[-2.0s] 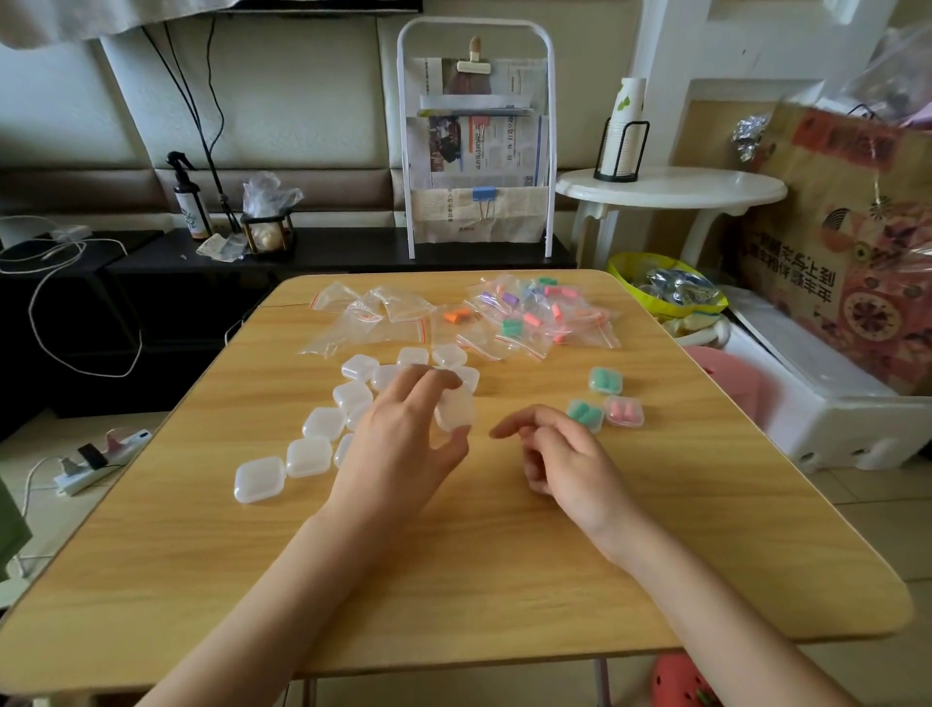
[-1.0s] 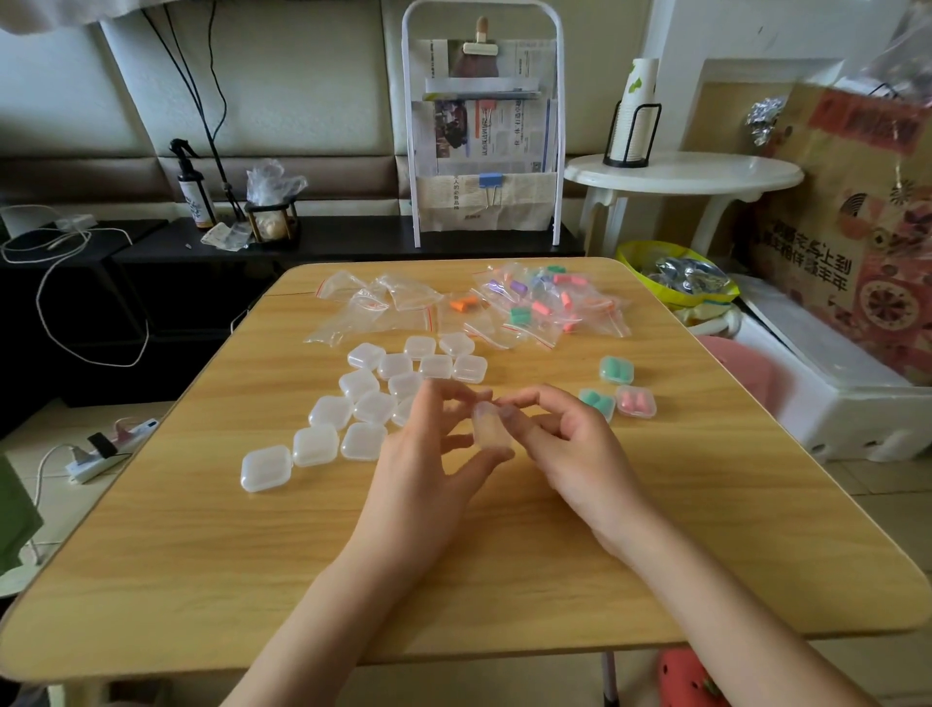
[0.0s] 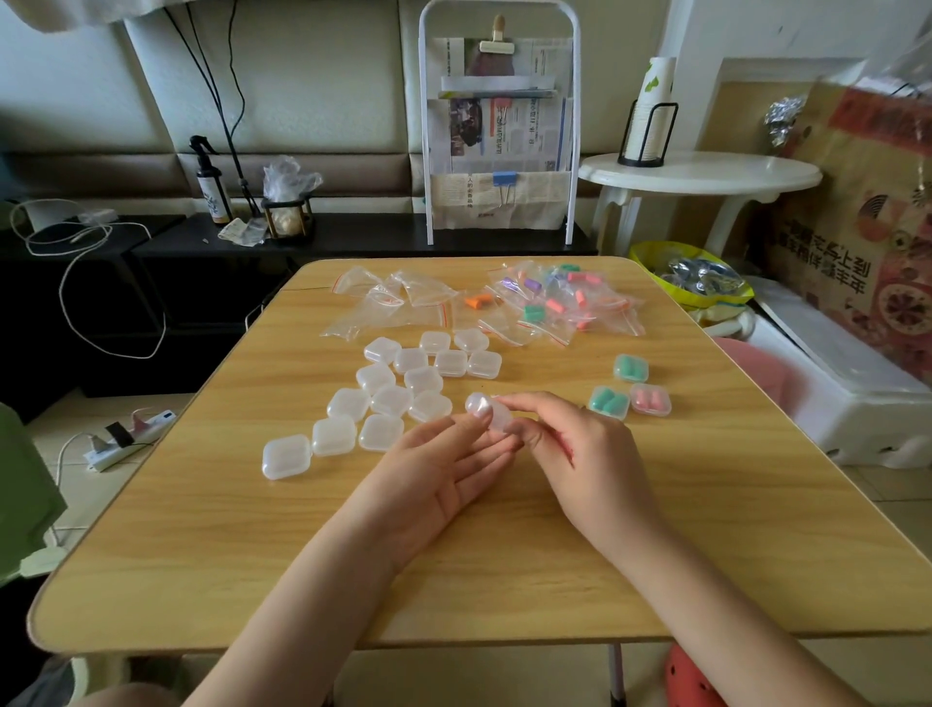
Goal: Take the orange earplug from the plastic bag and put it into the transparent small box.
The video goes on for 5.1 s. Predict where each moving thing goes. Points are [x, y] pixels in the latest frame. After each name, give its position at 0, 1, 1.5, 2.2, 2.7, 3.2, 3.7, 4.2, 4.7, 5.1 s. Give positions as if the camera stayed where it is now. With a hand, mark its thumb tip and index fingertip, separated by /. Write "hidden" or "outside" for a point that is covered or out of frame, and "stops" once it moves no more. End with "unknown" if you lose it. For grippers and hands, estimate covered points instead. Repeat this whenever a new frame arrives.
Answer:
small transparent box: [489, 413] [504, 409] [492, 413] [507, 424] [509, 420] [524, 410] [495, 406] [502, 414] [509, 417] [510, 417]
pink earplug: hidden hidden hidden hidden [528, 410] [504, 413] [481, 417] [489, 422] [493, 429] [496, 428]
pink earplug: hidden [559, 443] [567, 431] [577, 418] [571, 422] [568, 426] [566, 401] [514, 420] [511, 438] [512, 434]
left hand: [490, 410]/[508, 419] [489, 398]/[501, 424] [480, 405]/[504, 411] [501, 423]/[476, 415] [494, 412]/[507, 401] [525, 439]/[525, 411] [483, 424]/[495, 399] [495, 427]/[506, 405] [498, 424]/[496, 391] [501, 424]/[504, 393]
right hand: [514, 414]/[497, 394] [501, 416]/[509, 375] [509, 410]/[498, 397] [541, 402]/[545, 383] [516, 405]/[501, 392] [501, 425]/[511, 429] [543, 399]/[564, 380] [512, 418]/[516, 391] [510, 417]/[517, 427] [523, 397]/[520, 355]

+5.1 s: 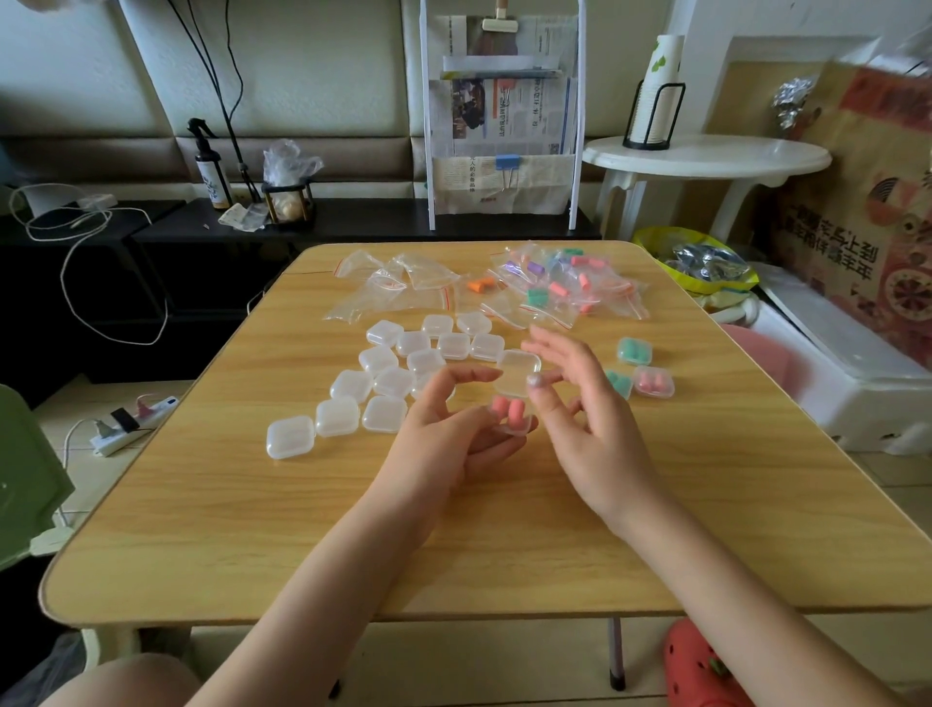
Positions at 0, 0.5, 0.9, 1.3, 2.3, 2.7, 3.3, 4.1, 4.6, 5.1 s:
small transparent box: [514, 395] [516, 404] [580, 405] [593, 404] hidden hidden [613, 400] stops
small transparent box: [488, 347] [488, 347] [488, 347] [488, 347] [488, 347] [477, 344] [484, 372] stops
pink earplug: [499, 407] [510, 404] [551, 403] [586, 402] hidden hidden [605, 400] stops
pink earplug: [515, 413] [524, 409] [566, 407] [602, 405] hidden hidden [619, 398] stops
clear zip bag: hidden hidden hidden hidden hidden hidden [561, 275] [576, 241] [543, 220] [468, 356]
pink earplug: hidden hidden hidden hidden hidden hidden hidden [564, 235] [532, 242] [464, 321]
pink earplug: hidden hidden hidden hidden hidden hidden hidden hidden [556, 256] [489, 340]
clear zip bag with orange earplugs: hidden hidden hidden hidden hidden hidden hidden [561, 307] [554, 333] [554, 333]
clear zip bag with pink earplugs: hidden hidden hidden hidden hidden hidden hidden [539, 282] [515, 318] [515, 318]
left hand: [505, 405]/[507, 374] [491, 387]/[490, 386] [485, 396]/[495, 388] [488, 409]/[500, 397] [432, 394]/[456, 390] [430, 380]/[443, 378] [437, 383]/[450, 380] [435, 378]/[453, 357] [448, 373]/[459, 360] [454, 364]/[478, 347]
right hand: [526, 377]/[524, 335] [506, 409]/[501, 373] [579, 407]/[566, 393] [579, 424]/[577, 379] [587, 333]/[577, 320] [467, 352]/[455, 329] [593, 278]/[578, 281] [550, 249]/[568, 247] [557, 211]/[543, 215] [498, 392]/[465, 356]

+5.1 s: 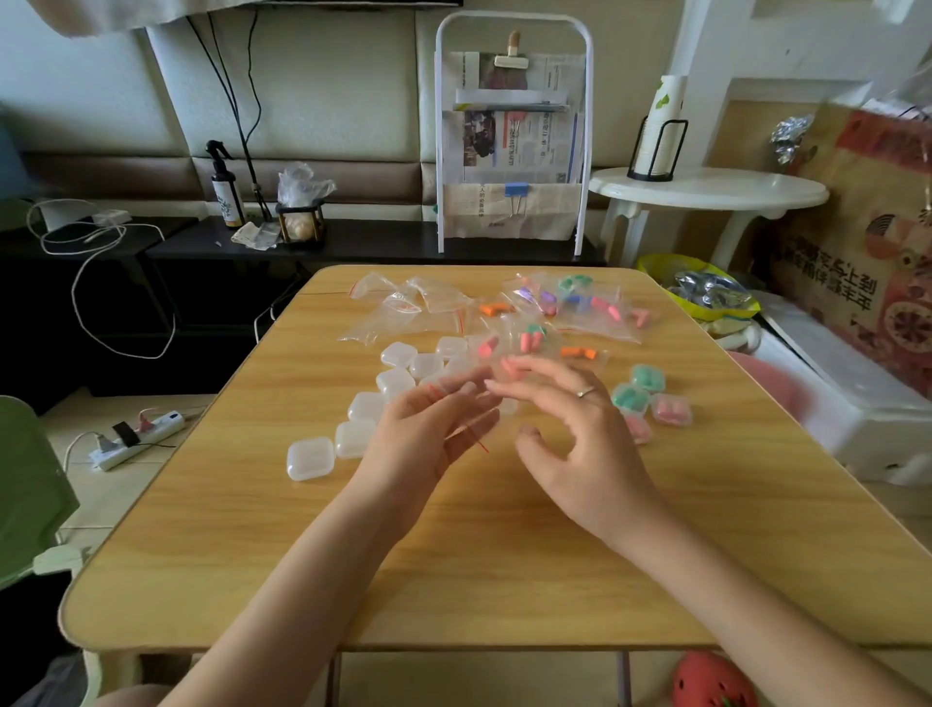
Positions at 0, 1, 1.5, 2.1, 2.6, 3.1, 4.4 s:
clear zip bag: [489, 382] [506, 428] [512, 435] [489, 423] [501, 447] [511, 457] [525, 404]
pink earplug: [486, 348] hidden hidden hidden hidden hidden [485, 400]
left hand: [475, 390]/[499, 373] [505, 417]/[496, 424] [517, 413]/[504, 420] [498, 412]/[455, 412] [500, 411]/[498, 418] [503, 412]/[491, 455] [478, 407]/[478, 399]
right hand: [520, 419]/[487, 382] [489, 437]/[510, 412] [521, 411]/[509, 415] [496, 427]/[500, 431] [501, 418]/[507, 433] [517, 414]/[531, 452] [508, 423]/[501, 357]

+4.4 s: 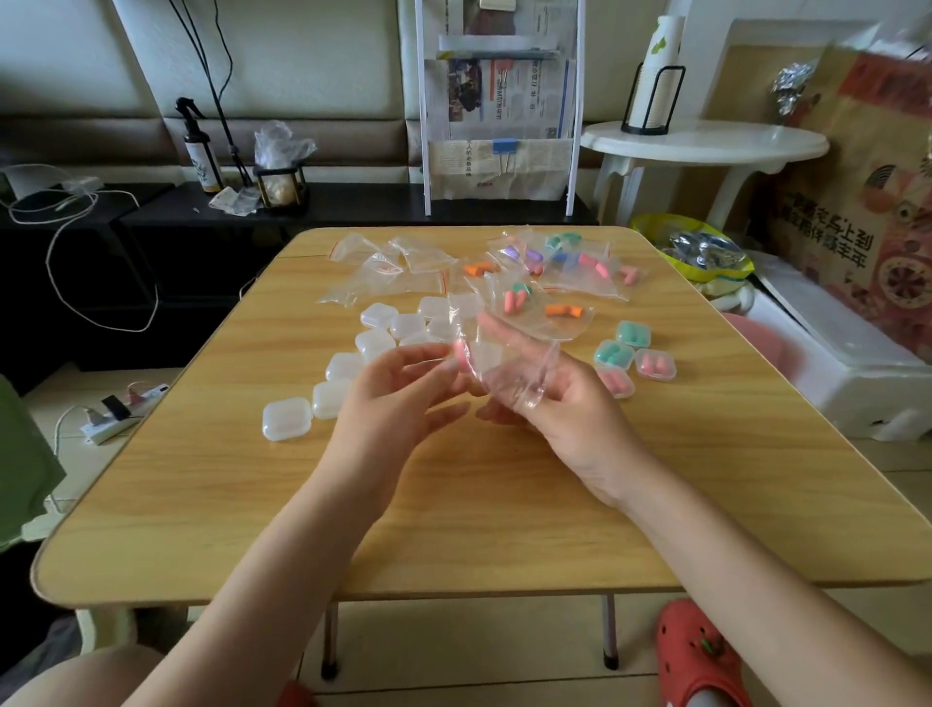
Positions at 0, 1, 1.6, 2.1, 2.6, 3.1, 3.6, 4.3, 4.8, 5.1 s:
clear zip bag: [502, 357] [490, 393] [494, 384] [501, 377] [516, 388] [484, 377] [374, 254] [368, 265] stops
pink earplug: [462, 354] [471, 397] [472, 383] [487, 388] [497, 382] [488, 393] [505, 395] hidden hidden hidden
pink earplug: hidden [484, 400] [495, 393] [504, 387] [498, 395] [499, 387] [505, 407] hidden hidden hidden
left hand: [456, 362]/[457, 355] [433, 368]/[436, 374] [433, 358]/[441, 366] [431, 367]/[444, 372] [472, 383]/[460, 377] [404, 361]/[423, 357] [360, 274]/[359, 252] [490, 367]/[494, 316] [489, 364]/[511, 317] [496, 360]/[500, 309]
right hand: [483, 375]/[477, 309] [451, 401]/[457, 401] [481, 385]/[463, 388] [490, 385]/[485, 379] [488, 395]/[486, 389] [483, 399]/[483, 390] [500, 409]/[506, 398] [533, 389]/[531, 399] [551, 407]/[535, 416] [563, 383]/[566, 412]

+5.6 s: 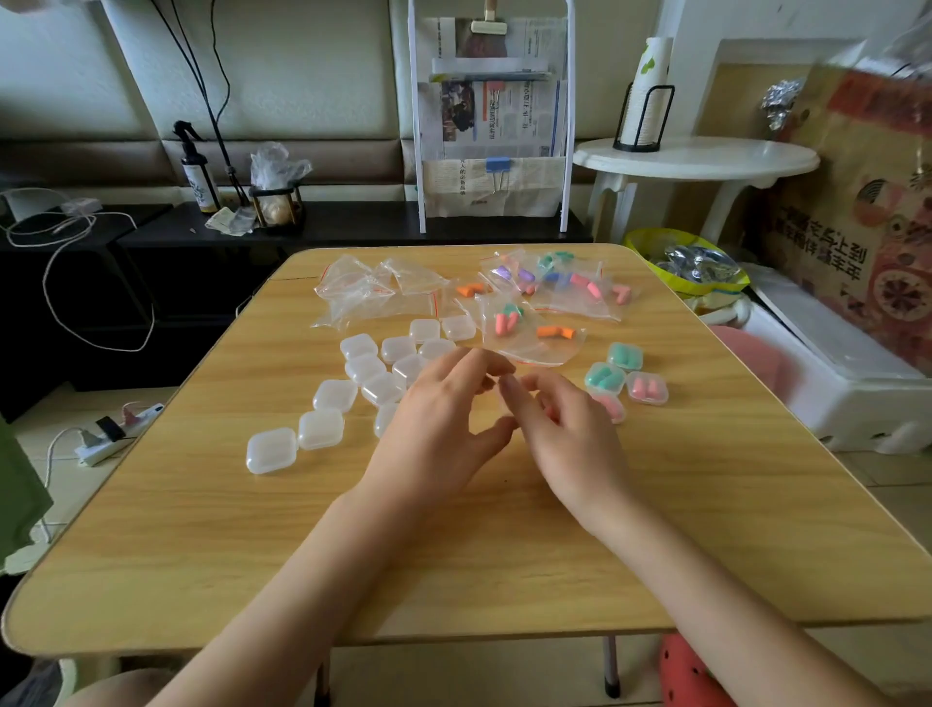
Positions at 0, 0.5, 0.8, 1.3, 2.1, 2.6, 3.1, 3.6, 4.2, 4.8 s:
small transparent box: [490, 382] [505, 393] [503, 387] [503, 417] [500, 394] [507, 379] [497, 380] [506, 385] [508, 388] [503, 393]
pink earplug: hidden hidden hidden hidden [516, 385] [501, 385] [487, 385] [498, 393] [499, 398] [501, 387]
pink earplug: hidden [545, 420] [546, 419] [553, 407] [539, 380] [532, 384] [525, 388] [513, 404] [521, 405] [515, 388]
left hand: [513, 415]/[510, 365] [513, 406]/[516, 356] [508, 393]/[515, 341] [519, 446]/[532, 380] [504, 398]/[510, 358] [501, 402]/[521, 359] [495, 402]/[502, 353] [518, 408]/[517, 361] [511, 411]/[517, 369] [496, 376]/[489, 373]
right hand: [497, 377]/[498, 396] [521, 383]/[525, 412] [525, 380]/[512, 413] [549, 354]/[519, 376] [508, 385]/[506, 351] [498, 388]/[507, 387] [525, 369]/[516, 368] [511, 378]/[525, 392] [539, 357]/[544, 357] [494, 383]/[489, 375]

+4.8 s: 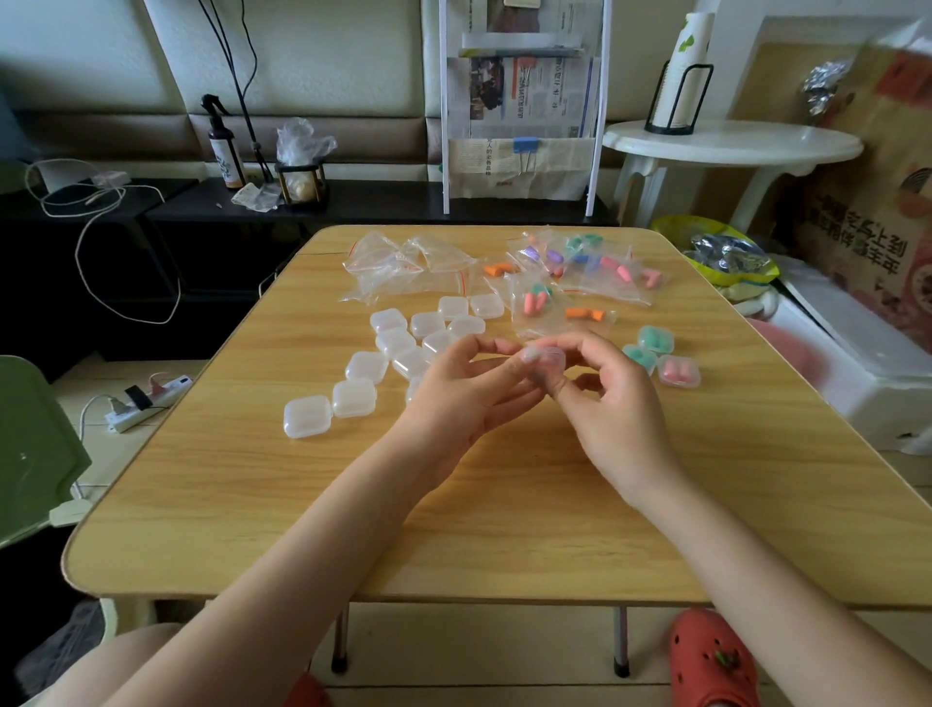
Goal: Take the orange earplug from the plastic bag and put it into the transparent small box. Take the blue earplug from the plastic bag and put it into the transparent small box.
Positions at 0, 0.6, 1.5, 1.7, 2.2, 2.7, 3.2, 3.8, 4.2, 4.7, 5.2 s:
small transparent box: [543, 364] [666, 352] [671, 396] [673, 407] stops
small transparent box: hidden hidden [511, 375] [526, 375] [510, 355] [508, 399] [505, 435] stops
pink earplug: [536, 361] [658, 353] hidden hidden hidden hidden hidden hidden hidden hidden [658, 404]
pink earplug: [550, 363] [673, 355] hidden hidden hidden hidden hidden hidden hidden [678, 409] [678, 409]
clear zip bag with orange earplugs: [575, 318] [575, 318] [575, 318] [575, 318] [575, 318] [564, 316] [500, 314] [516, 335] [527, 344] [518, 360] [531, 364]
left hand: [532, 350]/[523, 349] [470, 346]/[470, 326] [510, 399]/[507, 347] [522, 413]/[530, 356] [506, 339]/[508, 326] [497, 384]/[526, 368] [513, 342]/[474, 308] [475, 321]/[469, 318] [487, 326]/[445, 301] [525, 337]/[529, 367] [526, 353]/[511, 391]
right hand: [530, 357]/[524, 350] [646, 366]/[642, 351] [541, 371]/[536, 336] [493, 375]/[499, 356] [526, 343]/[505, 349] [539, 318]/[538, 326] [541, 279]/[530, 263] [567, 340]/[558, 339] [572, 340]/[565, 345] [518, 369]/[533, 387] [528, 363]/[525, 395]

